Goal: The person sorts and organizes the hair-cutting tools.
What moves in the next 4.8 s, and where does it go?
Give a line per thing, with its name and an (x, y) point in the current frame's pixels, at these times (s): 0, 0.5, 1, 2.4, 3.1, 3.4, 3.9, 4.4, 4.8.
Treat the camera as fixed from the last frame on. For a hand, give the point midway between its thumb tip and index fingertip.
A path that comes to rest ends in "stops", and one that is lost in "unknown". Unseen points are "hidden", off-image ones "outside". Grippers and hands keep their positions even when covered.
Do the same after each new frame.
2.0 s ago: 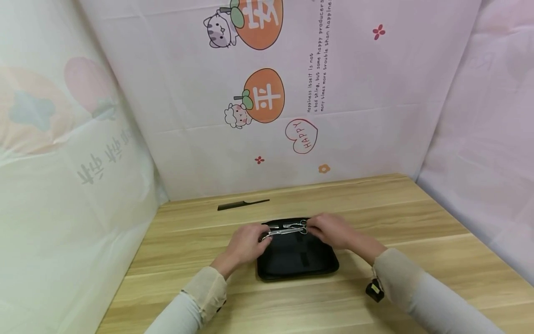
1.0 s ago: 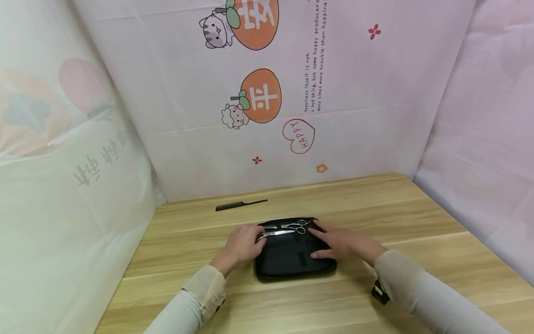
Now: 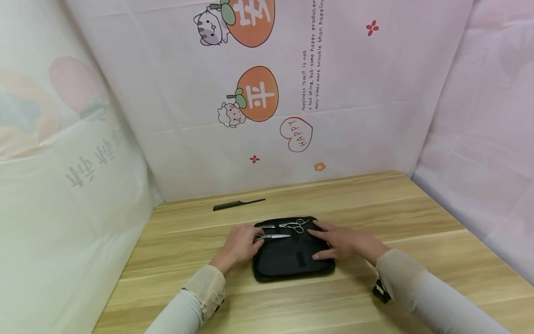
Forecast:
silver thinning scissors: (270, 237) (273, 237) (273, 237) (277, 237) (276, 238) (277, 237) (279, 237) (280, 237) (283, 236)

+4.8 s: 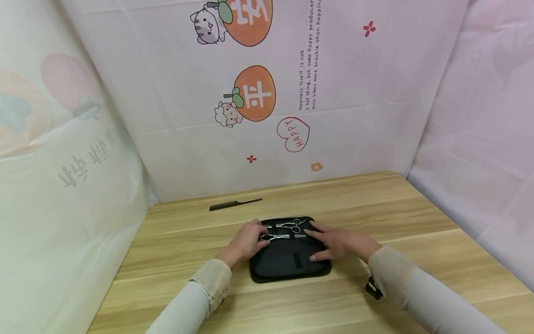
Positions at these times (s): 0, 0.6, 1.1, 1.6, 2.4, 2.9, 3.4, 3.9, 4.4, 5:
left hand: (274, 239) (279, 238) (280, 239) (283, 238) (287, 238) (286, 236) (287, 236) (287, 236) (284, 232) (261, 208)

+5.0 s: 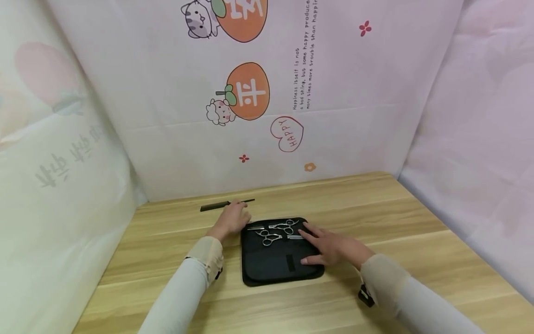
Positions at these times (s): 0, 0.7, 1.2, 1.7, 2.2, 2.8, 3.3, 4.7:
black tail comb: (226, 204) (226, 204) (225, 205) (225, 208) (225, 212) (222, 218) (219, 221) (213, 224)
left hand: (254, 209) (249, 207) (246, 205) (244, 207) (243, 212) (240, 219) (236, 221) (229, 227)

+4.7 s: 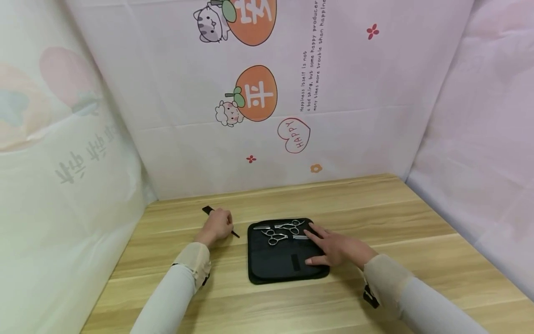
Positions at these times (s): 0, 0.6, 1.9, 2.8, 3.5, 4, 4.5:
left hand: (236, 225) (238, 223) (227, 228) (225, 232) (225, 231) (229, 227) (228, 227)

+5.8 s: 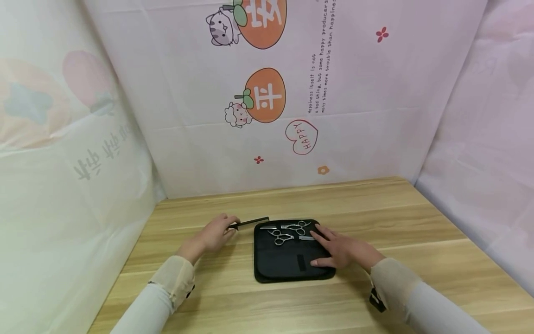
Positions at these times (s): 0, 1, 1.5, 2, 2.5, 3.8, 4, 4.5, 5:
black tail comb: (239, 225) (248, 230) (256, 229) (264, 229) (271, 229) (288, 232) (289, 233) (291, 234) (295, 237)
left hand: (243, 227) (248, 234) (255, 233) (261, 231) (269, 232) (282, 236) (283, 236) (283, 237) (287, 238)

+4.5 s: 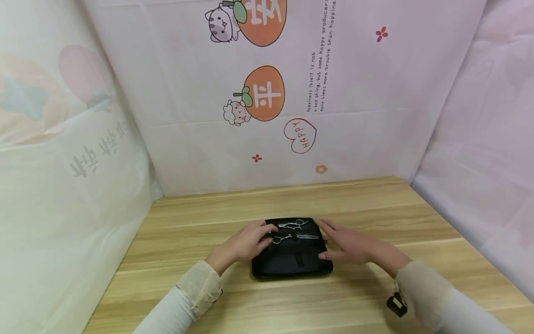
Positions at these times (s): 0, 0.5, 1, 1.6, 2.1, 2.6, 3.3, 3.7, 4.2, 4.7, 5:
black tail comb: (290, 233) (293, 236) (298, 237) (298, 237) (299, 237) (299, 237) (303, 238) (307, 239) (314, 241) (317, 243) (318, 243)
left hand: (281, 236) (285, 236) (292, 238) (297, 240) (298, 240) (292, 240) (279, 241) (274, 242) (274, 237) (278, 247) (277, 247)
right hand: (322, 237) (318, 230) (313, 235) (308, 242) (309, 243) (316, 242) (324, 242) (328, 242) (336, 245) (339, 248) (340, 248)

